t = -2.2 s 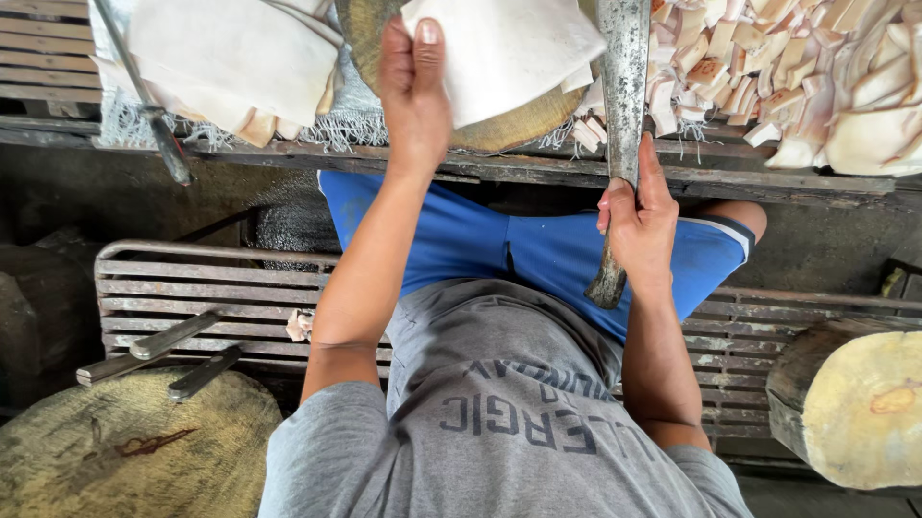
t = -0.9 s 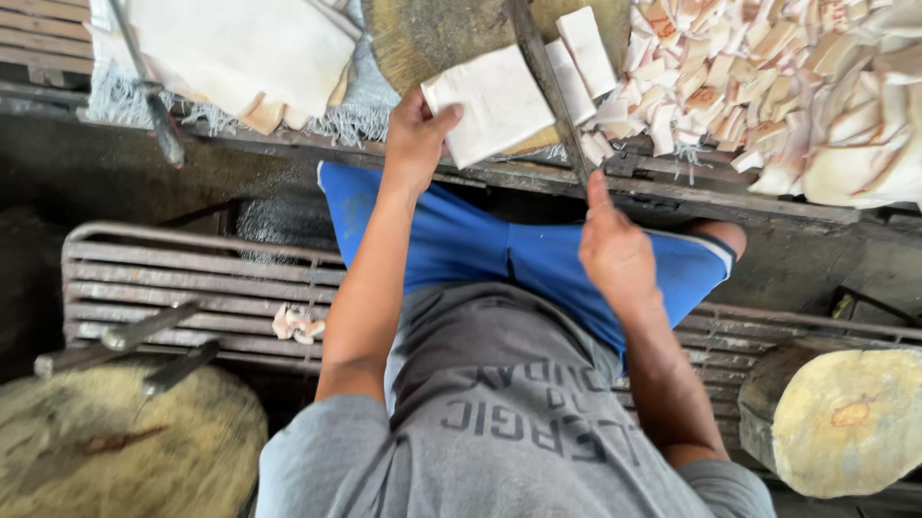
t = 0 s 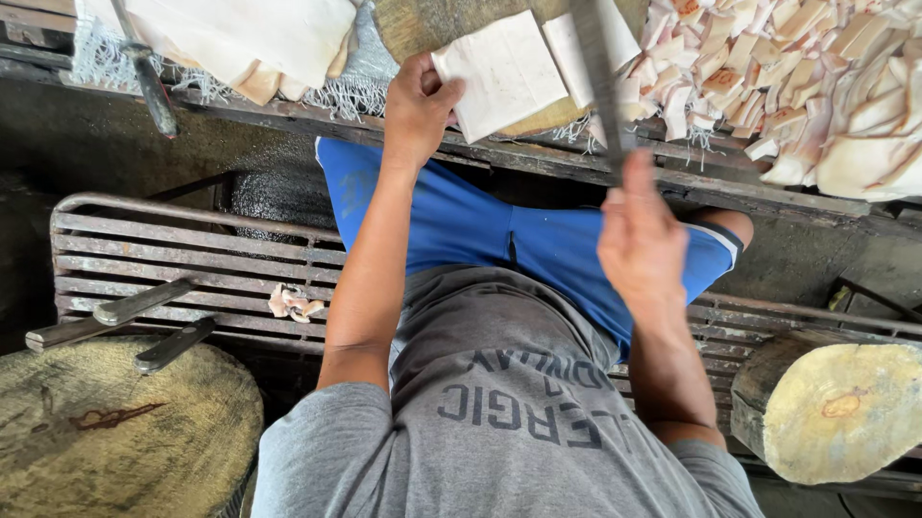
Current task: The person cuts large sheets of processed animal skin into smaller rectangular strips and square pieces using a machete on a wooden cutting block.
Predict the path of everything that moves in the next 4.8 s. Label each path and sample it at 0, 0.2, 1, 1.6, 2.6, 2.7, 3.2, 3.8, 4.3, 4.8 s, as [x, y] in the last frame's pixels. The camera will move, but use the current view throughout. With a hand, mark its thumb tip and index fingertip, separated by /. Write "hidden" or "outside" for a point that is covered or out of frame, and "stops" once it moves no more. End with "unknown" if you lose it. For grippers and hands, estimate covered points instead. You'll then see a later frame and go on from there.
long steel machete: [602, 86] [803, 160] [554, 91] [515, 89] [766, 110] [783, 139] [530, 86] [565, 85] [547, 91] [521, 99]
pale sheet of animal skin: [500, 75] [498, 75] [472, 90] [475, 85] [479, 82] [479, 82] [491, 104] [489, 98] [478, 97] [473, 96]
left hand: [459, 80]/[447, 64] [456, 81]/[445, 61] [462, 69]/[482, 38] [454, 94]/[429, 67] [453, 110]/[421, 72] [447, 112]/[417, 78] [476, 116]/[494, 76] [470, 133]/[467, 82] [468, 122]/[459, 79] [476, 115]/[466, 73]
right hand: [618, 203]/[646, 158] [686, 208]/[770, 187] [584, 202]/[597, 156] [557, 196]/[562, 149] [681, 219]/[756, 190] [627, 218]/[682, 183] [572, 200]/[575, 151] [587, 198]/[605, 149] [582, 205]/[591, 155] [564, 206]/[564, 158]

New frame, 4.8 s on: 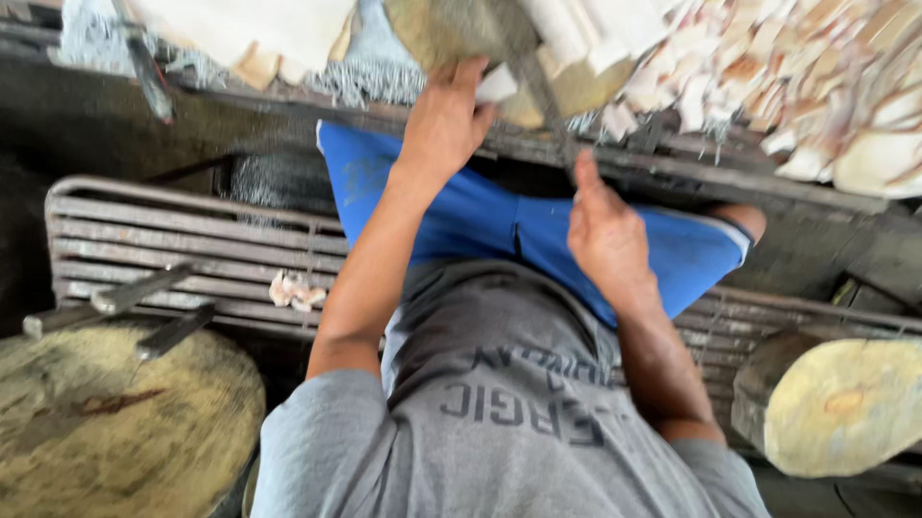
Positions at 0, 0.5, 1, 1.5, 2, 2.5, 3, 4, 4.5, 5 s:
long steel machete: [539, 89] [530, 93] [698, 89] [606, 102] [572, 84] [601, 86] [510, 88] [584, 93] stops
pale sheet of animal skin: [494, 85] [504, 85] [581, 60] [581, 60] hidden hidden hidden hidden hidden hidden
rectangular strip of pale skin: [556, 32] [556, 32] [574, 19] outside [500, 25] [479, 67] [456, 73] [504, 102] [519, 106] [523, 109]
rectangular strip of pale skin: hidden hidden [592, 16] outside [532, 12] [522, 37] stops
left hand: [491, 104]/[484, 59] [487, 114]/[476, 63] [562, 35]/outside outside unknown
right hand: [578, 202]/[581, 153] [574, 206]/[582, 156] [667, 196]/[708, 146] [617, 230]/[641, 186] [601, 213]/[616, 165] [611, 208]/[634, 161] [558, 205]/[563, 155] [594, 192]/[610, 137] stops

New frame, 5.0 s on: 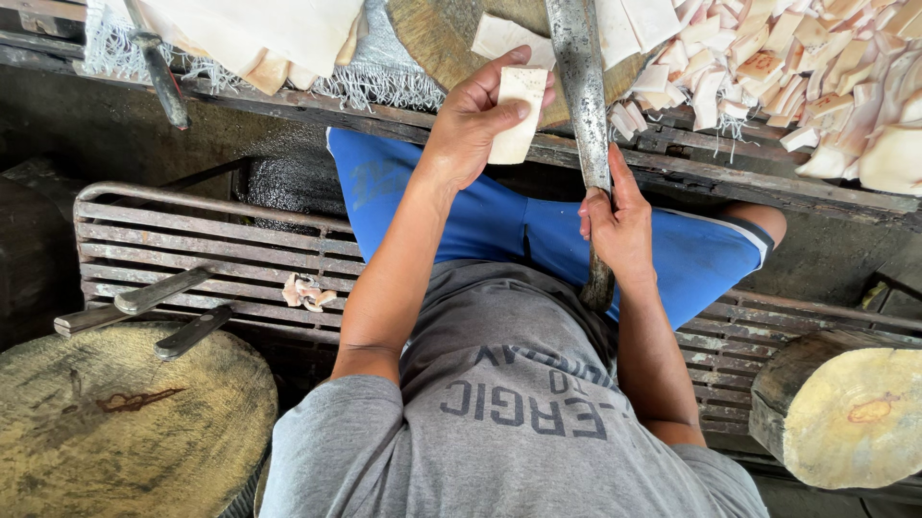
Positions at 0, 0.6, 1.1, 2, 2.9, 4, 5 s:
long steel machete: [583, 94] [583, 95] [582, 94] [583, 94] [633, 93] [643, 95] [642, 93]
rectangular strip of pale skin: [517, 115] [517, 116] [522, 118] hidden [520, 73] [535, 88] [529, 79]
rectangular strip of pale skin: [511, 39] [511, 39] [511, 39] [528, 52] [570, 40] [588, 54] [582, 32]
left hand: [526, 104]/[528, 49] [532, 102]/[534, 54] [529, 122]/[540, 57] [504, 74]/[512, 29] [548, 53]/[554, 18] [568, 84]/[575, 26] [535, 81]/[561, 20]
right hand: [594, 195]/[610, 137] [591, 194]/[609, 134] [590, 194]/[608, 135] [589, 192]/[608, 136] [618, 197]/[645, 149] [624, 202]/[651, 153] [625, 206]/[651, 155]

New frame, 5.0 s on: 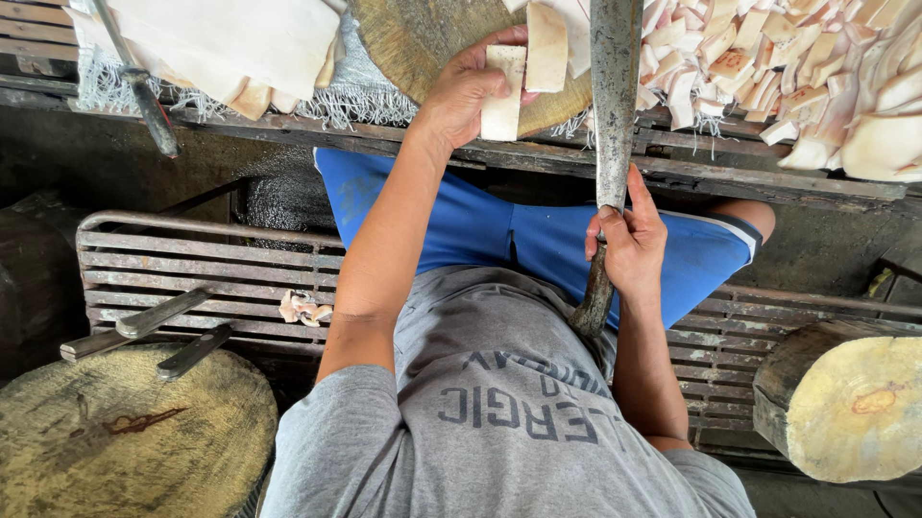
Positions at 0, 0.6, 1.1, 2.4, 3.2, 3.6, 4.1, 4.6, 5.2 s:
long steel machete: [614, 101] [612, 100] [596, 99] [474, 132] [279, 272] [284, 259] [343, 191] [544, 88] [609, 38]
rectangular strip of pale skin: [503, 94] [503, 87] [454, 98] hidden [276, 397] [276, 380] [286, 284] stops
rectangular strip of pale skin: [546, 48] [541, 44] [487, 54] hidden [280, 253] [280, 253] [280, 253] [280, 253] [505, 45]
left hand: [508, 95]/[530, 36] [533, 66]/[530, 30] [488, 69]/[481, 33] [308, 221]/[259, 176] [293, 360]/[230, 344] [285, 343]/[225, 330] [271, 290]/[237, 271] [450, 96]/[400, 78] [500, 84]/[497, 48]
right hand: [605, 212]/[628, 161] [603, 211]/[625, 162] [594, 208]/[615, 157] [509, 212]/[507, 155] [355, 297]/[323, 265] [356, 286]/[324, 253] [412, 247]/[385, 200] [574, 195]/[581, 137] [637, 162]/[653, 107]

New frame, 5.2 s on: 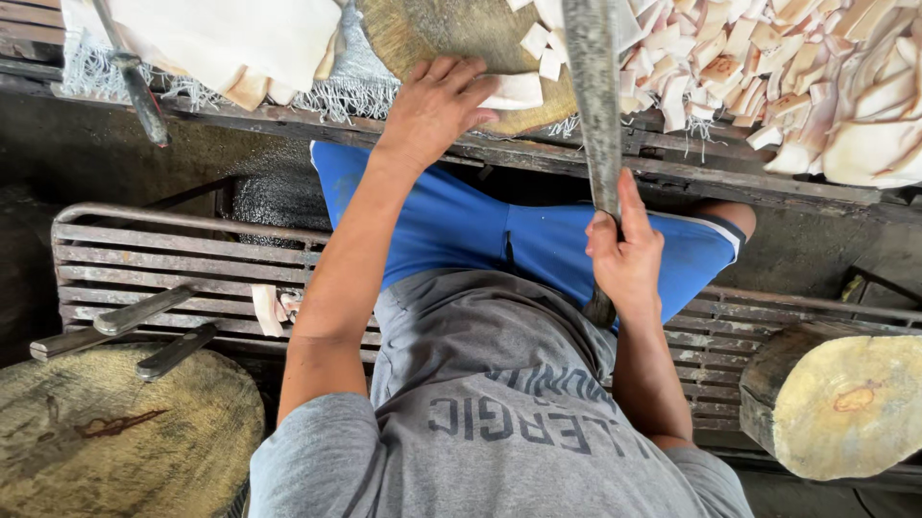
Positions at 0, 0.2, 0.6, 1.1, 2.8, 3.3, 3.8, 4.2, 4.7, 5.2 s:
long steel machete: [596, 101] [562, 106] [572, 112] [721, 184] [655, 149] [517, 130] [581, 116] [524, 114] [552, 112] [603, 116]
rectangular strip of pale skin: hidden [580, 57] [580, 57] [580, 57] [583, 29] [487, 5] [492, 105] [482, 110] [495, 99] [494, 95]
left hand: [485, 117]/[489, 82] [490, 129]/[492, 94] [482, 125]/[481, 80] [480, 125]/[476, 82] outside/[539, 14] outside [466, 137]/[462, 86] [462, 138]/[460, 95] [475, 128]/[469, 91] [478, 121]/[471, 89]
right hand: [600, 221]/[624, 174] [584, 219]/[599, 172] [583, 226]/[611, 194] [619, 264]/[677, 249] [614, 252]/[649, 212] [548, 256]/[560, 212] [582, 225]/[608, 182] [546, 232]/[560, 190] [563, 234]/[586, 194] [568, 233]/[600, 204]

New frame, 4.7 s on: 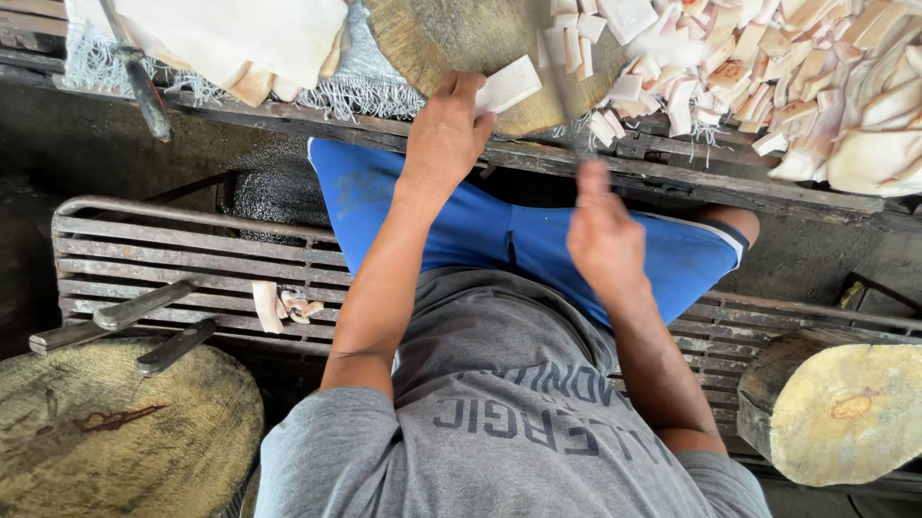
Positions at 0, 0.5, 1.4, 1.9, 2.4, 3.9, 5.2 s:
long steel machete: [563, 86] [616, 77] [635, 86] [716, 95] [542, 127] [531, 84] [625, 77]
rectangular strip of pale skin: [628, 16] [628, 16] [628, 16] [628, 16] hidden [504, 100] [530, 79]
left hand: [489, 119]/[477, 84] [491, 112]/[479, 81] [506, 53]/[511, 29] unknown
right hand: [596, 207]/[612, 161] [600, 205]/[628, 168] [640, 204]/[664, 150] [681, 200]/[725, 151] [596, 247]/[607, 203] [578, 211]/[593, 163] [629, 200]/[656, 147]

